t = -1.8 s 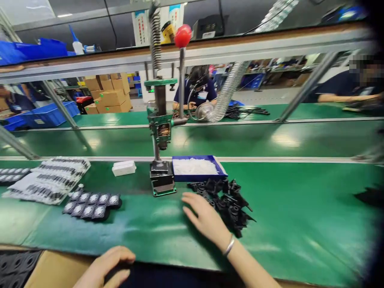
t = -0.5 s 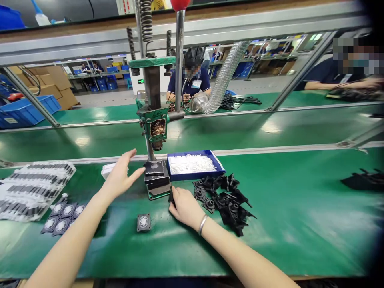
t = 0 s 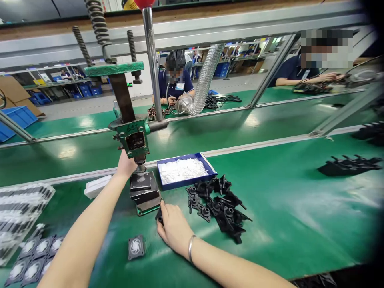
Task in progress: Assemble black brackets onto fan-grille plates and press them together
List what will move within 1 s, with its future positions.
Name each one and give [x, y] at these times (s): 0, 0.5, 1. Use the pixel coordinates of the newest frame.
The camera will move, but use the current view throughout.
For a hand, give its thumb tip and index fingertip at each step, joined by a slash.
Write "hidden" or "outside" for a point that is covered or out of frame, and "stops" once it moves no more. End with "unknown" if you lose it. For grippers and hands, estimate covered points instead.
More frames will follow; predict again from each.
left hand: [139, 154]/[144, 148] [138, 155]/[142, 146] [134, 162]/[135, 156]

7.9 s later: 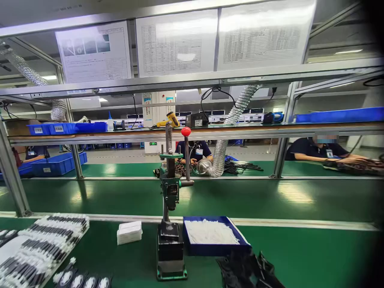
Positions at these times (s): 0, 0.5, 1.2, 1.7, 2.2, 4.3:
press lever with red knob: [187, 154] [187, 154] [187, 154] [187, 154] hidden [207, 155]
black plate with white fan grille: hidden hidden outside outside outside [170, 222]
black plastic bracket: hidden hidden outside outside outside [170, 216]

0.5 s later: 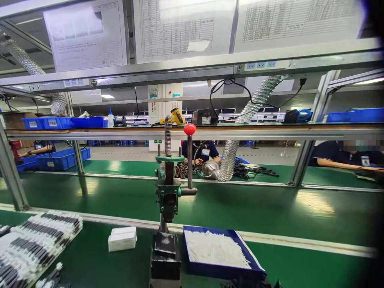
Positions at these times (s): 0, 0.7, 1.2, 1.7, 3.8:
press lever with red knob: [190, 154] [190, 154] [190, 154] hidden [213, 157]
black plate with white fan grille: hidden outside outside outside [164, 234]
black plastic bracket: hidden outside outside outside [165, 227]

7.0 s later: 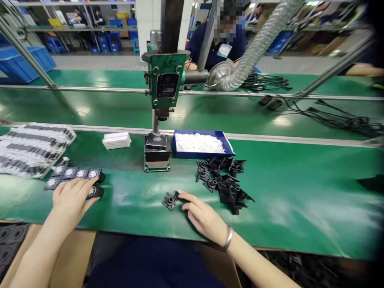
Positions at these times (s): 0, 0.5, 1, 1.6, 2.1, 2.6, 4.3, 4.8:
press lever with red knob: [209, 30] [209, 30] [209, 30] [209, 30] [209, 30] [298, 50] [219, 8] [219, 8]
black plate with white fan grille: [93, 191] [156, 204] [148, 202] [149, 205] [139, 167] [151, 132] [329, 177] outside
black plastic bracket: [170, 200] [170, 198] [156, 206] [157, 207] [151, 162] [157, 129] [326, 171] outside
left hand: [97, 191]/[99, 178] [163, 216]/[157, 189] [162, 214]/[158, 192] [160, 216]/[158, 193] [156, 171]/[153, 156] [165, 136]/[159, 127] [204, 211]/[216, 198] unknown
right hand: [190, 209]/[183, 211] [170, 201]/[171, 199] [158, 211]/[153, 205] [155, 210]/[154, 205] [186, 133]/[189, 114] unknown

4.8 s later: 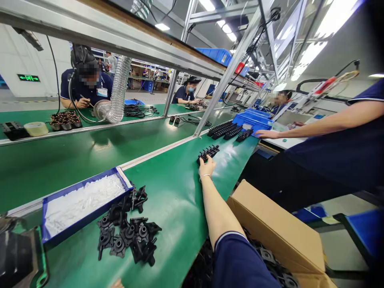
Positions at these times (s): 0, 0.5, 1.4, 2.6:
right hand: [202, 157]/[206, 155] [176, 176]/[176, 177] [110, 284]/[113, 260] outside

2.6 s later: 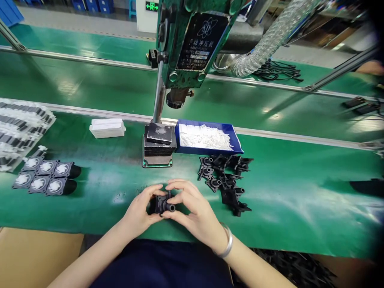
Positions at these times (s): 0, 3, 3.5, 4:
black plate with white fan grille: [157, 205] [195, 198] [311, 194] outside
black plastic bracket: [166, 205] [203, 198] [325, 191] outside
left hand: [168, 214]/[162, 187] [191, 186]/[193, 164] [62, 190]/[57, 168] unknown
right hand: [166, 210]/[171, 205] [177, 182]/[191, 159] unknown

